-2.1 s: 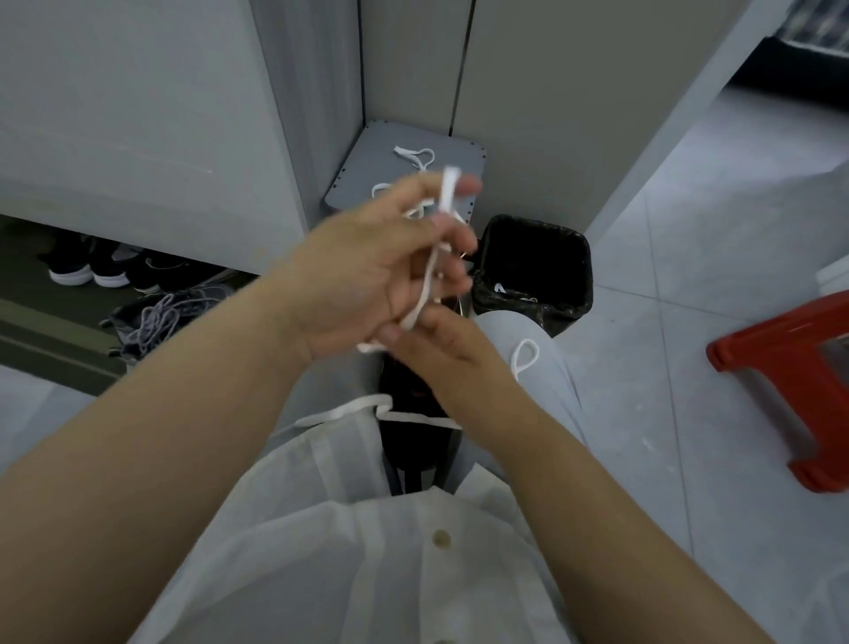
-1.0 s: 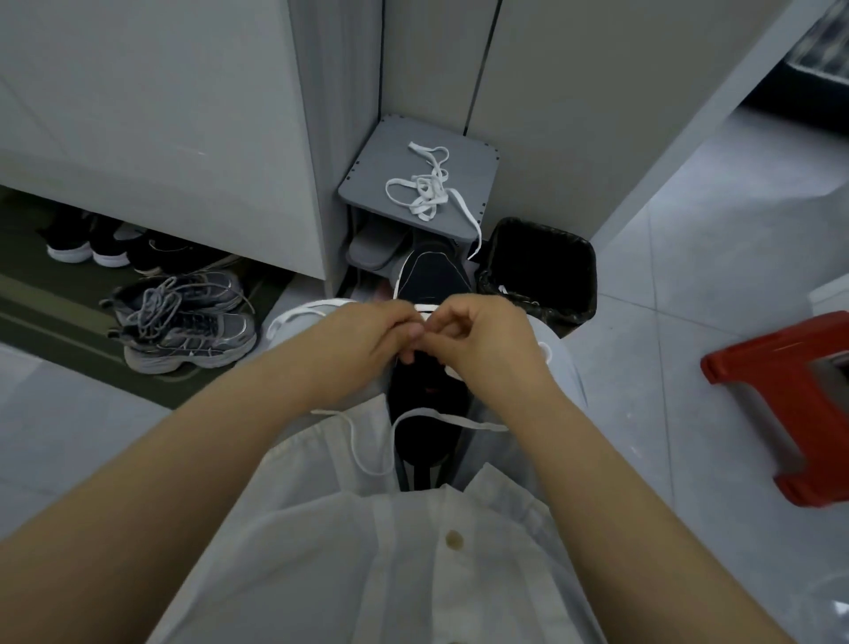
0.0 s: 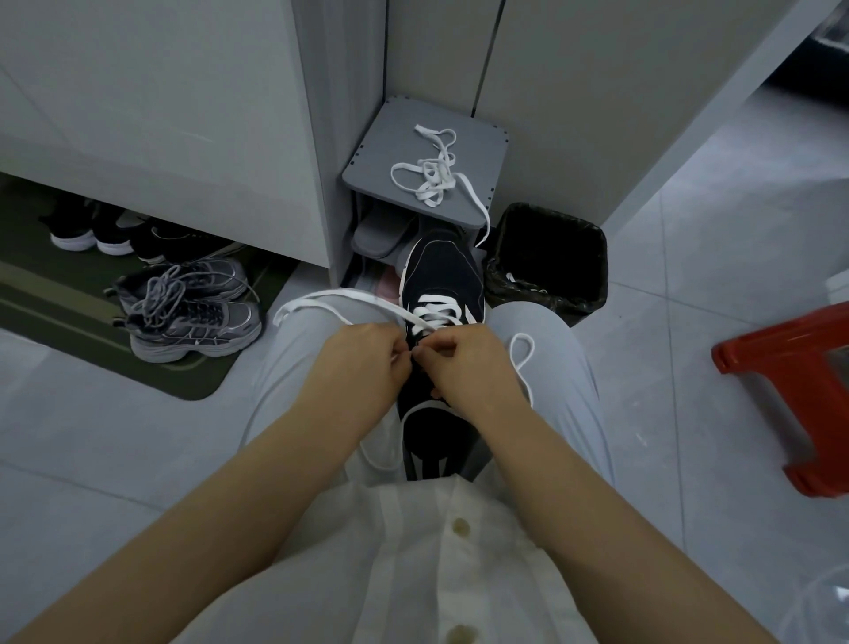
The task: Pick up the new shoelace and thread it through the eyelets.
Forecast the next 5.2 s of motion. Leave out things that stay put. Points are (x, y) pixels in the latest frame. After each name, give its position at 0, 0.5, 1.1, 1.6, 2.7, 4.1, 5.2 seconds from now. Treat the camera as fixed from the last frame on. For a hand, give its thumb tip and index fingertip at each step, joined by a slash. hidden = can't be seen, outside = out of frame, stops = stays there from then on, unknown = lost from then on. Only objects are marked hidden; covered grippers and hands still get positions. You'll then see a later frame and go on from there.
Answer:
white shoelace: (427, 321) (428, 322) (429, 318) (453, 344) (446, 343) (474, 345) (475, 343)
left hand: (407, 337)/(399, 343) (413, 336)/(408, 341) (401, 340)/(403, 342) (404, 309)/(410, 293) (352, 306)/(351, 297) (454, 457)/(434, 409) (467, 388)/(469, 361)
right hand: (417, 345)/(409, 357) (423, 349)/(411, 359) (422, 355)/(413, 357) (668, 260)/(685, 267) (488, 345)/(488, 332) (561, 323)/(569, 288) (477, 360)/(466, 353)

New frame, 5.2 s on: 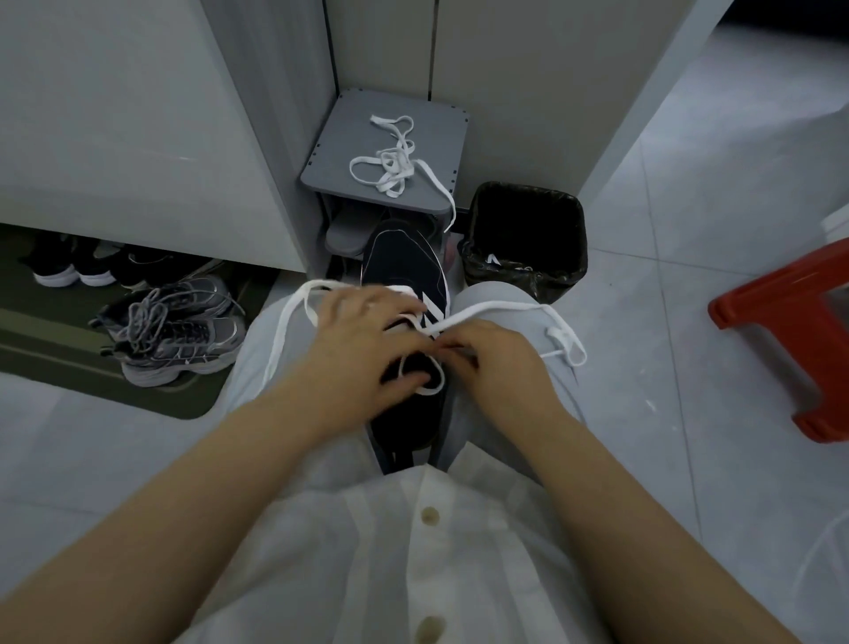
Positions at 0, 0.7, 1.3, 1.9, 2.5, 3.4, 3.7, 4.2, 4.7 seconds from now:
white shoelace: (432, 329) (407, 333) (408, 325) (396, 328) (368, 351) (368, 354) (372, 350) (412, 342) (380, 279)
left hand: (424, 376)/(428, 349) (380, 338)/(365, 368) (414, 373)/(405, 375) (369, 353)/(369, 334) (265, 278)/(242, 295) (315, 321)/(285, 361) (332, 322)/(325, 363) (408, 356)/(399, 343) (374, 278)/(411, 294)
right hand: (438, 346)/(428, 341) (421, 355)/(419, 345) (425, 354)/(426, 321) (437, 316)/(479, 318) (419, 361)/(454, 327) (406, 368)/(402, 345) (412, 379)/(426, 409) (506, 372)/(520, 383) (320, 357)/(336, 315)

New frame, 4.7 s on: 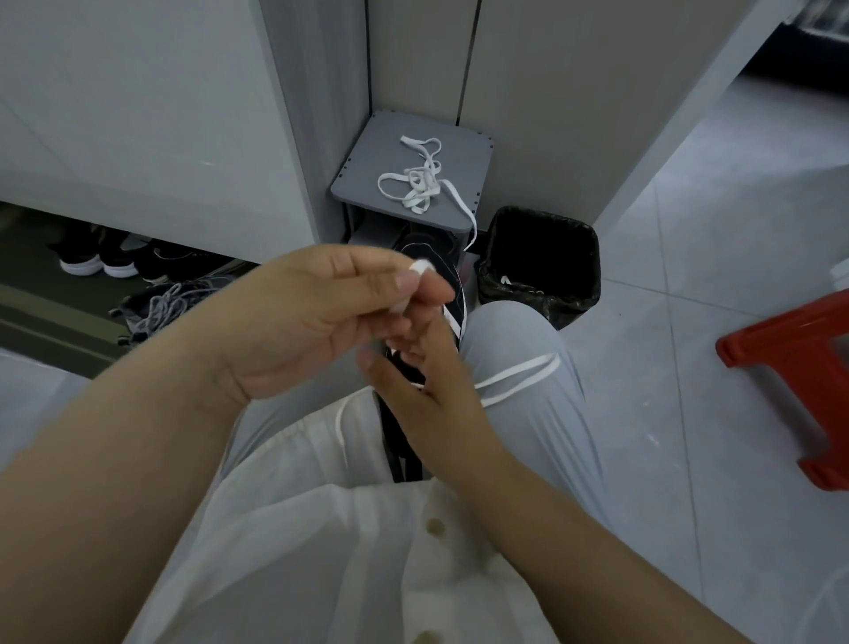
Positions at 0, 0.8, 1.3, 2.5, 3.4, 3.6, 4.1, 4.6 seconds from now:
white shoelace: (419, 285) (419, 341) (403, 307) (411, 337) (411, 336) (412, 339) (411, 339) (419, 347)
left hand: (419, 284)/(452, 301) (282, 271)/(303, 287) (454, 338)/(472, 296) (381, 348)/(378, 353) (394, 342)/(386, 341) (389, 344)/(383, 344) (393, 340)/(390, 338) (376, 330)/(383, 311)
right hand: (354, 356)/(370, 318) (466, 338)/(459, 375) (415, 346)/(405, 360) (401, 356)/(395, 383) (399, 362)/(397, 378) (399, 360)/(391, 367) (406, 377)/(380, 376) (506, 297)/(498, 302)

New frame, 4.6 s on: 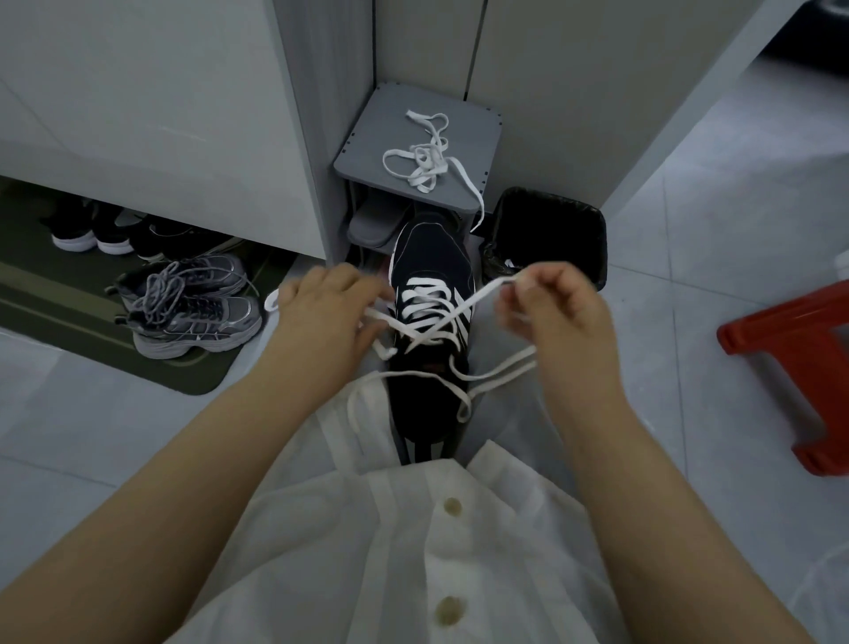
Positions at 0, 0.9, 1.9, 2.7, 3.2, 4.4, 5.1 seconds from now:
white shoelace: (430, 329) (438, 330) (451, 339) (440, 358) (436, 356) (426, 344) (422, 346)
left hand: (385, 312)/(392, 293) (369, 306)/(373, 316) (401, 348)/(389, 354) (401, 380)/(394, 377) (412, 385)/(421, 391) (414, 381)/(411, 376) (397, 340)/(401, 337)
right hand: (522, 279)/(514, 285) (614, 239)/(615, 247) (566, 297)/(562, 311) (518, 375)/(509, 352) (424, 398)/(460, 378) (404, 412)/(401, 406) (423, 374)/(427, 369)

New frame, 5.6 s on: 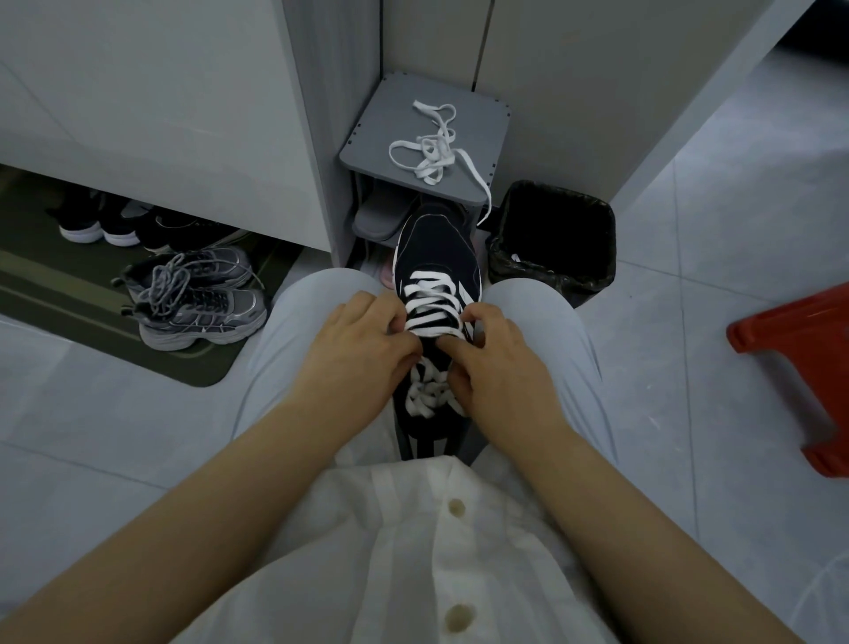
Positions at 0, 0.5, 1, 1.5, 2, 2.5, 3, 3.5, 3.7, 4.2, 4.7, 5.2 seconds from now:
left hand: (415, 350)/(405, 356) (423, 370)/(421, 368) (424, 289)/(412, 289) (403, 294)/(401, 290) (417, 299)/(400, 302) (399, 300)/(389, 297) (427, 309)/(414, 304) (422, 336)/(406, 328) (415, 344)/(399, 337) (407, 341)/(400, 338) (421, 386)/(406, 394) (430, 392)/(423, 366)
right hand: (454, 375)/(444, 347) (436, 361)/(443, 357) (431, 282)/(445, 288) (437, 300)/(448, 299) (447, 301)/(452, 311) (450, 303)/(459, 309) (440, 318)/(450, 321) (436, 330)/(444, 325) (433, 328)/(440, 328) (441, 348)/(449, 338) (449, 399)/(444, 386) (449, 411)/(455, 397)

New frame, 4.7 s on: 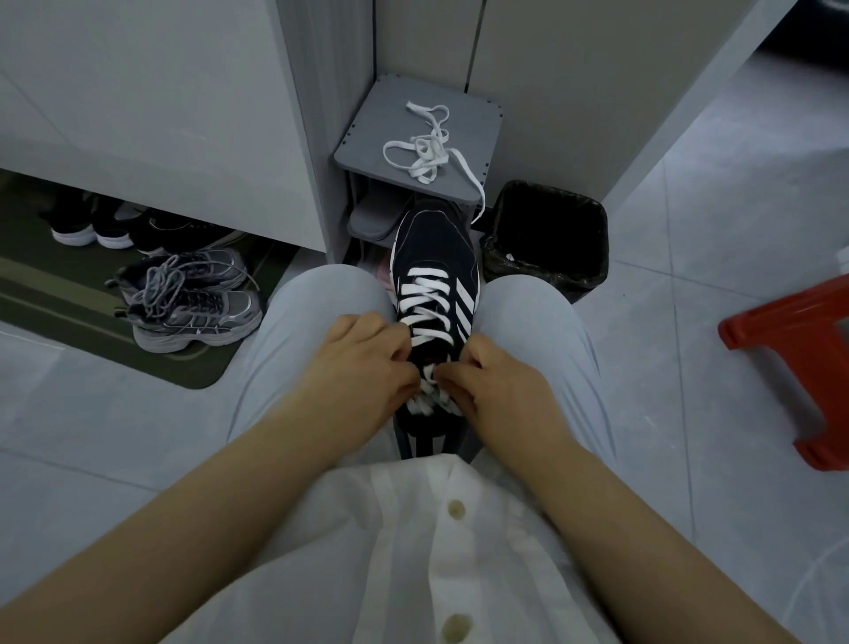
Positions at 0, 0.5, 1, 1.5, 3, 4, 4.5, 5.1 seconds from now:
left hand: (417, 378)/(403, 388) (427, 383)/(419, 359) (428, 404)/(414, 407) (421, 391)/(405, 399) (423, 335)/(412, 334) (414, 341)/(405, 341) (414, 343)/(406, 340) (421, 341)/(401, 335)
right hand: (445, 392)/(440, 379) (445, 404)/(452, 389) (437, 397)/(442, 395) (426, 388)/(417, 373) (440, 311)/(442, 337) (447, 325)/(450, 321) (432, 348)/(429, 334) (447, 350)/(448, 345)

